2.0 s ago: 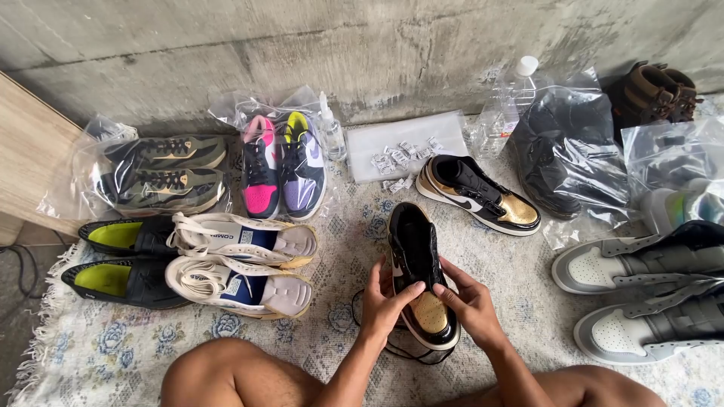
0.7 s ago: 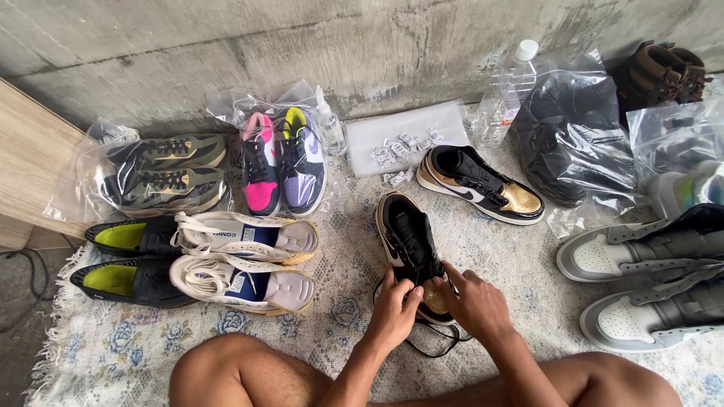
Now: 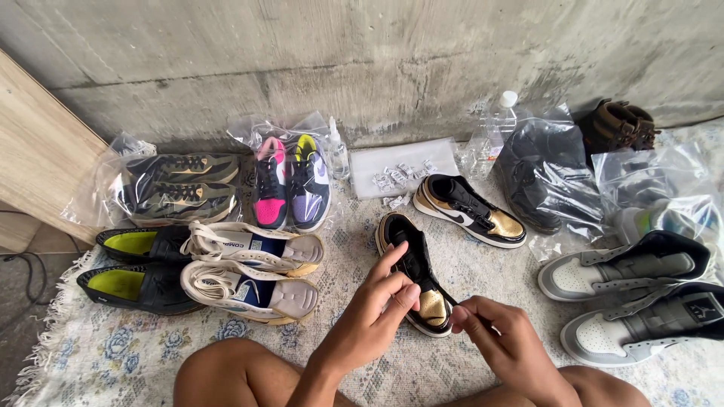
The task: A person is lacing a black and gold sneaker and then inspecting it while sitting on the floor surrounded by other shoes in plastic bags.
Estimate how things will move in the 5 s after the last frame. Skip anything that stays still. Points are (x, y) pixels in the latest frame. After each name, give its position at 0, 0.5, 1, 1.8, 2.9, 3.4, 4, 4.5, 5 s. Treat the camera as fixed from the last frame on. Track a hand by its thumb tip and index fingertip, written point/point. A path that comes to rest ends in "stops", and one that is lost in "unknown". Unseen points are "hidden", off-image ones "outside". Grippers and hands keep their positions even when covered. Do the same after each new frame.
black shoelace: (436, 315) (435, 284) (421, 292) (420, 287) (431, 284) (344, 318) (344, 279) (353, 270) (389, 283)
left hand: (418, 292)/(414, 313) (387, 296)/(391, 307) (393, 322)/(376, 309) (416, 302)/(409, 307) (372, 322)/(375, 306) (427, 295)/(429, 284) (408, 280)/(411, 282) (393, 279)/(397, 280) (388, 275)/(396, 281)
right hand: (458, 317)/(453, 330) (474, 295)/(472, 316) (446, 311)/(457, 335) (431, 303)/(434, 309) (464, 306)/(467, 325) (408, 261)/(393, 270) (420, 293)/(405, 284) (414, 305)/(415, 301) (434, 312)/(427, 309)

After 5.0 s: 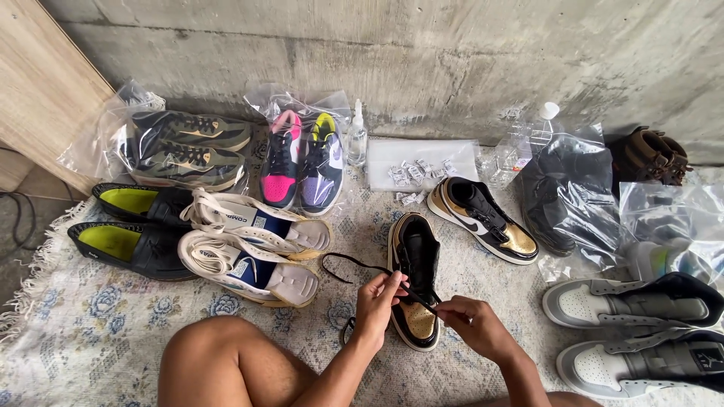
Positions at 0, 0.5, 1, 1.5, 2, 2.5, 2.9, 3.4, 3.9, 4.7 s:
black shoelace: (407, 289) (414, 293) (418, 296) (417, 296) (425, 304) (424, 304) (422, 309) (427, 311) (431, 316) (430, 316)
left hand: (400, 276)/(406, 282) (397, 273)/(403, 278) (392, 271)/(399, 275) (391, 270)/(395, 273) (417, 284)/(421, 284) (410, 280)/(416, 285) (396, 277)/(393, 276) (401, 280)/(400, 271) (400, 290)/(403, 276) (397, 283)/(399, 272)
right hand: (442, 319)/(435, 315) (437, 319)/(434, 317) (451, 327)/(450, 327) (462, 335)/(464, 336) (433, 315)/(443, 301) (430, 328)/(427, 330) (445, 350)/(444, 358) (466, 360)/(462, 370) (484, 371)/(470, 379) (475, 361)/(475, 366)

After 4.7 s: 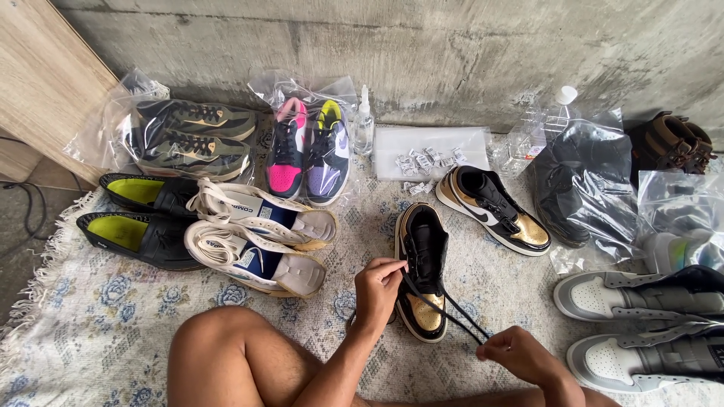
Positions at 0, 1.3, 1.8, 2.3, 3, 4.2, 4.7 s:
black shoelace: (434, 306) (414, 291) (415, 279) (423, 280) (442, 291) (416, 276) (438, 282)
left hand: (402, 273)/(404, 262) (407, 281)/(410, 269) (413, 280)/(410, 277) (420, 273)/(408, 271) (418, 279)/(408, 264) (375, 254)/(369, 228) (415, 284)/(418, 257)
right hand: (479, 352)/(479, 358) (429, 287)/(424, 268) (428, 279)/(421, 273) (432, 283)/(427, 278) (475, 288)/(474, 291) (469, 291)/(469, 292) (462, 289)/(460, 277)

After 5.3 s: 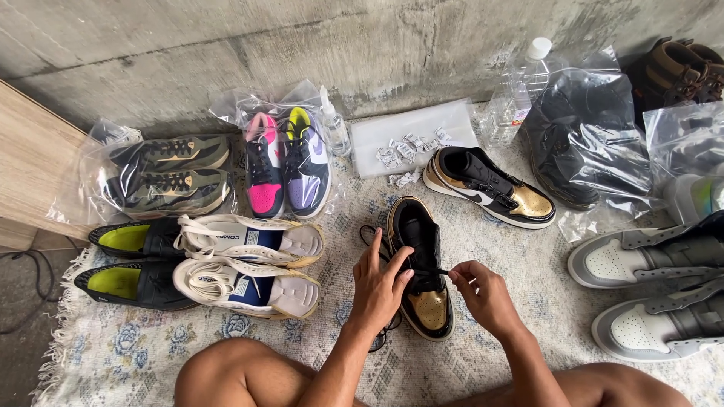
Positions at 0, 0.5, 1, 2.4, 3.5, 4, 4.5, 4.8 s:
black shoelace: (433, 272) (446, 268) (454, 261) (449, 268) (419, 273) (417, 275) (421, 276) (429, 278)
left hand: (410, 272)/(412, 252) (408, 269)/(412, 251) (409, 270)/(412, 250) (402, 272)/(412, 252) (387, 278)/(383, 274) (378, 262)/(379, 250) (391, 280)/(388, 247) (404, 285)/(416, 252)
right hand: (451, 277)/(454, 280) (485, 274)/(485, 272) (514, 280)/(513, 276) (499, 274)/(505, 272) (441, 277)/(445, 264) (445, 276)/(450, 269) stops

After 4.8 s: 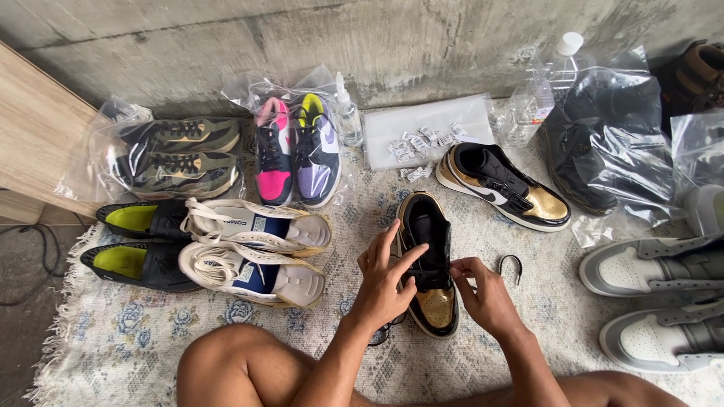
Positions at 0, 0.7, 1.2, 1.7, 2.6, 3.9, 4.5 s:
black shoelace: (437, 274) (443, 265) (460, 263) (462, 259) (452, 265) (455, 270) (457, 273)
left hand: (410, 279)/(425, 247) (412, 267)/(419, 253) (409, 266)/(420, 251) (410, 275)/(421, 250) (403, 264)/(419, 251) (421, 266)/(419, 254) (425, 275)/(419, 256)
right hand: (454, 275)/(455, 269) (465, 272)/(468, 270) (515, 271)/(515, 268) (520, 268)/(520, 263) (474, 267)/(476, 270) (484, 278)/(486, 277) (490, 281)/(492, 282)

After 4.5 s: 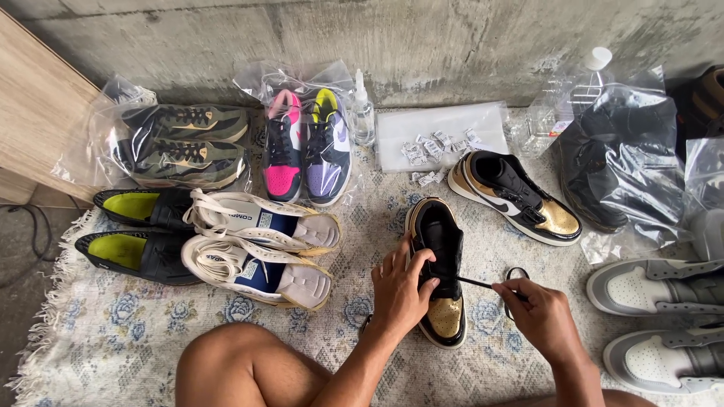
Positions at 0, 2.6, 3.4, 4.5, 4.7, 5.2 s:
black shoelace: (466, 280) (405, 285) (445, 273) (453, 279) (459, 283) (463, 284)
left hand: (434, 281)/(429, 262) outside (413, 280)/(409, 283) (432, 279)/(432, 260) (453, 284)/(450, 278) (454, 284)/(450, 286)
right hand: (500, 291)/(502, 291) (450, 308)/(447, 304) (484, 269)/(482, 271) (474, 268)/(474, 269) stops

